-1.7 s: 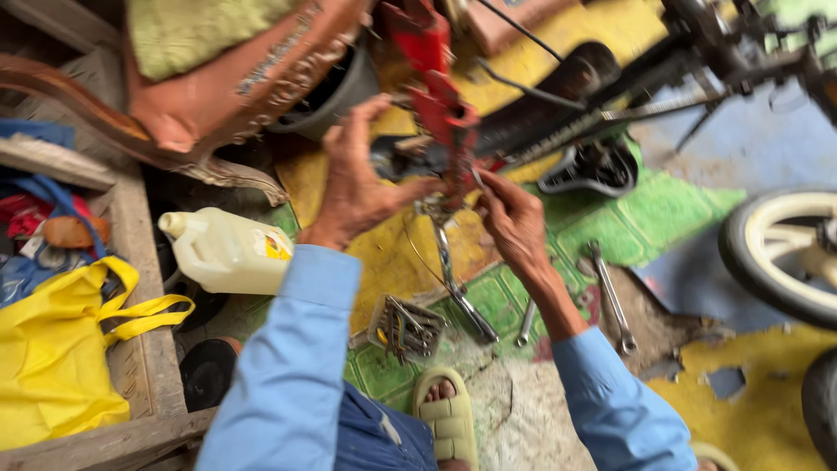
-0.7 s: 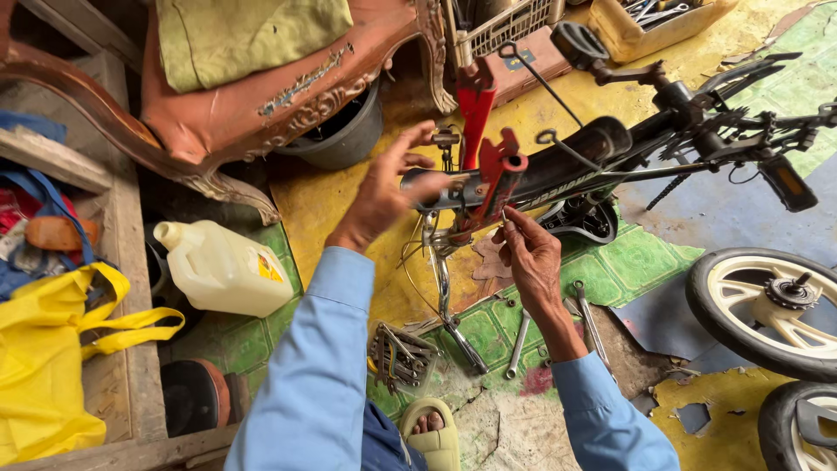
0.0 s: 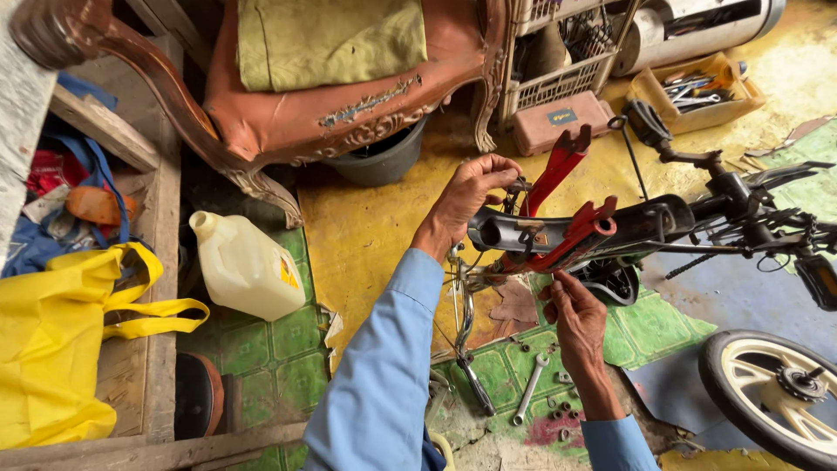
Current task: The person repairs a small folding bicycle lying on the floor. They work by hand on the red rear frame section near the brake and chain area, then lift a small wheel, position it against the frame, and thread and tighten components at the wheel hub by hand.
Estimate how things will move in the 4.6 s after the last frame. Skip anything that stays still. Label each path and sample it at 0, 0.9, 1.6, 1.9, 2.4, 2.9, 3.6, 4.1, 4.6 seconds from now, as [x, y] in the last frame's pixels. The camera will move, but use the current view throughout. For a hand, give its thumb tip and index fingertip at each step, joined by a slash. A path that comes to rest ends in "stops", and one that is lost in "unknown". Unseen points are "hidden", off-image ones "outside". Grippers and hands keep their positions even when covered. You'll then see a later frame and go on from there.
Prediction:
left hand: [527, 160]/[532, 162] [507, 152]/[502, 154] [508, 171]/[517, 162] [515, 201]/[522, 175] [523, 251]/[529, 198] [532, 243]/[525, 210] [531, 247]/[534, 213] [531, 248]/[534, 212] [541, 248]/[546, 216]
right hand: [555, 279]/[549, 266] [558, 284]/[552, 269] [553, 286]/[549, 271] [554, 286]/[550, 270] [550, 289]/[546, 270] [549, 286]/[545, 265] [546, 292]/[542, 267] [557, 291]/[547, 271] [569, 292]/[556, 277]

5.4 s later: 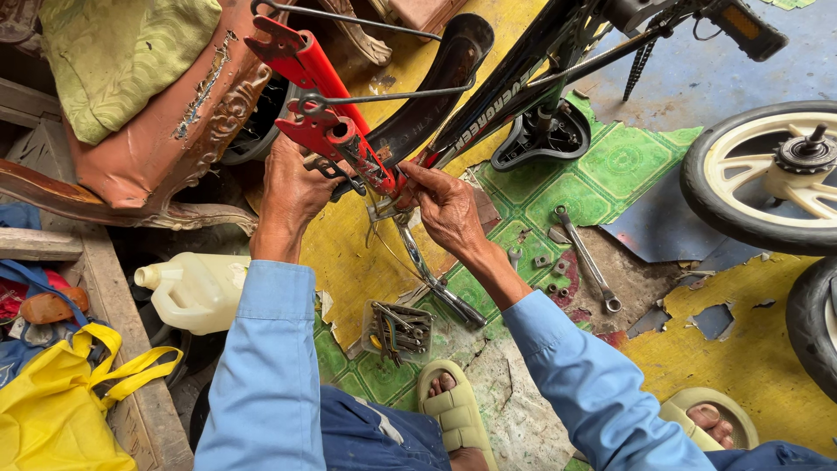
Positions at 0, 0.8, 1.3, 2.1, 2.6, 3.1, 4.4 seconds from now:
left hand: [360, 160]/[340, 122] [355, 167]/[341, 130] [356, 169]/[338, 126] [355, 171]/[328, 119] [353, 170]/[327, 124] [352, 169]/[327, 123] [291, 150]/[281, 137]
right hand: [416, 186]/[399, 163] [421, 176]/[411, 161] [418, 189]/[396, 165] [418, 191]/[398, 168] [418, 188]/[396, 166] [412, 180]/[396, 170] [497, 225]/[498, 241]

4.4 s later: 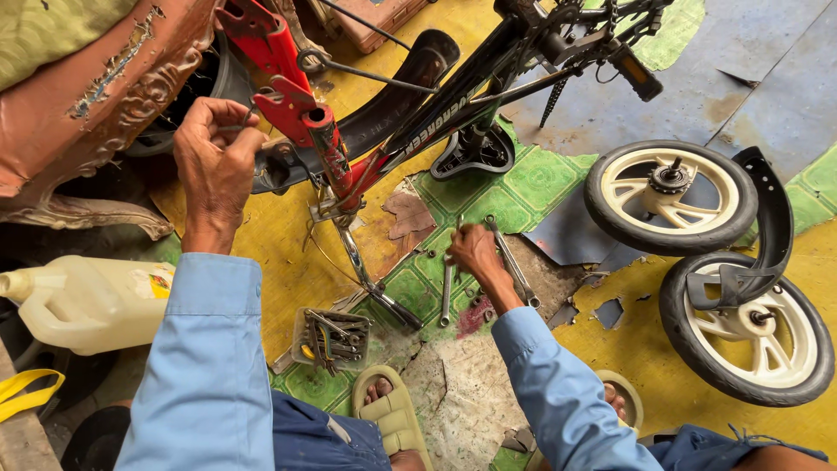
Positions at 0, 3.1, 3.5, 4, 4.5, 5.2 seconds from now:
cream-spoked wheel with plain hub: [748, 327] outside outside hidden hidden hidden
small slim metal wrench: [459, 226] [448, 282] stops
right hand: [448, 222]/[447, 238] outside outside outside [480, 99]/[482, 66] outside

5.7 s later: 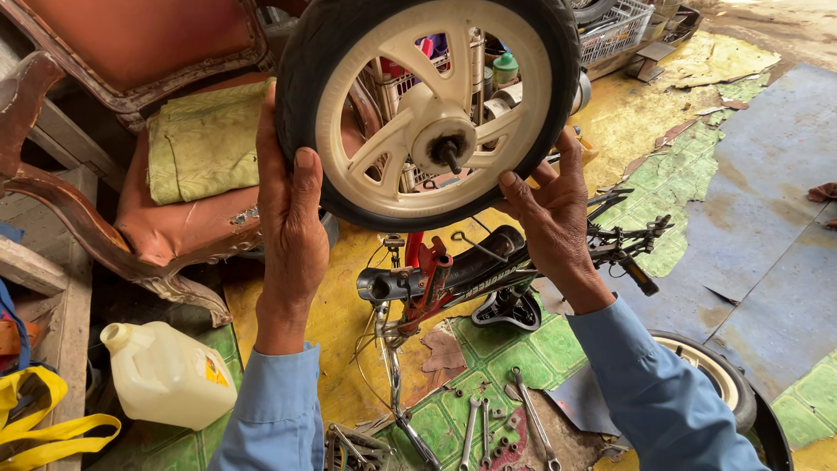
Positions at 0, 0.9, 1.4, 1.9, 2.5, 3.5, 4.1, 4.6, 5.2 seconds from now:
cream-spoked wheel with plain hub: [432, 111] [397, 111] [376, 146] [395, 173] [413, 189] [413, 212] [415, 208] stops
left hand: [305, 151]/[273, 95] [302, 164]/[254, 125] [282, 171]/[239, 140] [320, 181]/[289, 146] [349, 199]/[322, 151] [357, 217]/[334, 177] [350, 210]/[345, 191] [305, 176]/[351, 173] [346, 190]/[369, 184]
right hand: [505, 176]/[540, 121] [470, 186]/[497, 142] [486, 213]/[472, 210] [485, 258]/[477, 250] [493, 215]/[495, 187] [490, 232]/[492, 209] [495, 232]/[497, 206] [497, 219]/[494, 203] [488, 201]/[492, 172]

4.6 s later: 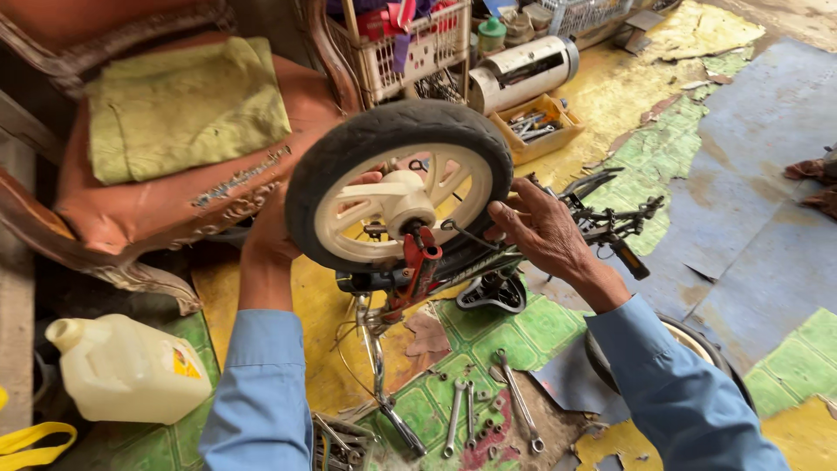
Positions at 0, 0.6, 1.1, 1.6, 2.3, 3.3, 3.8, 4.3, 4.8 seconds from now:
cream-spoked wheel with plain hub: [403, 194] [405, 190] [407, 192] [416, 188] [437, 180] [391, 183] [384, 191] [414, 202] [419, 199]
black bicycle frame with red fork: [481, 264] [481, 264] [473, 259] [487, 255] [488, 263] [492, 278] [498, 256] stops
left hand: [279, 158]/[332, 154] [326, 172]/[351, 165] [343, 175]/[361, 165] [353, 180]/[366, 168] [355, 158]/[372, 150] [350, 154]/[366, 155] [295, 144]/[329, 118] [396, 179]/[363, 114] [392, 178]/[345, 109]
right hand: [494, 206]/[490, 187] [485, 186]/[488, 154] [485, 189]/[488, 162] [482, 183]/[491, 140] [516, 150]/[520, 127] [403, 131]/[419, 91] [477, 241]/[474, 234] [474, 260]/[473, 249] [472, 257]/[469, 249]

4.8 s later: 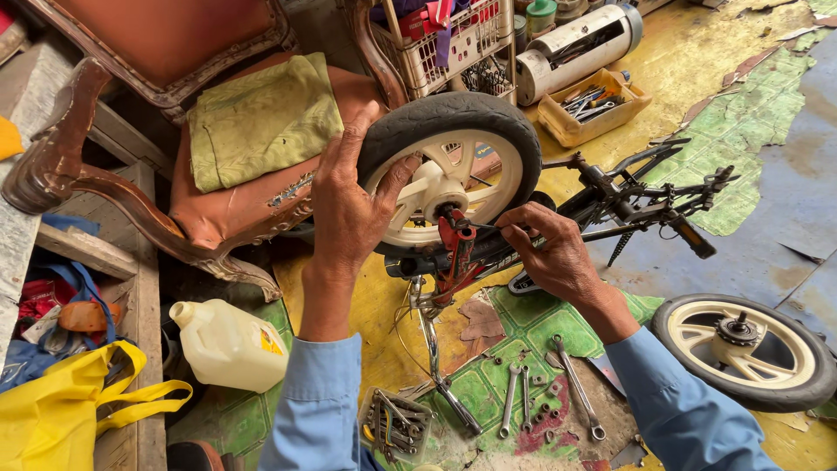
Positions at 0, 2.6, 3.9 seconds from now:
cream-spoked wheel with plain hub: [445, 177] [453, 211] [430, 178]
left hand: [417, 159]/[373, 103] [442, 201]/[427, 191] [435, 251]/[434, 250]
right hand: [504, 230]/[501, 223] [528, 404]/[519, 401] [468, 258]/[462, 259]

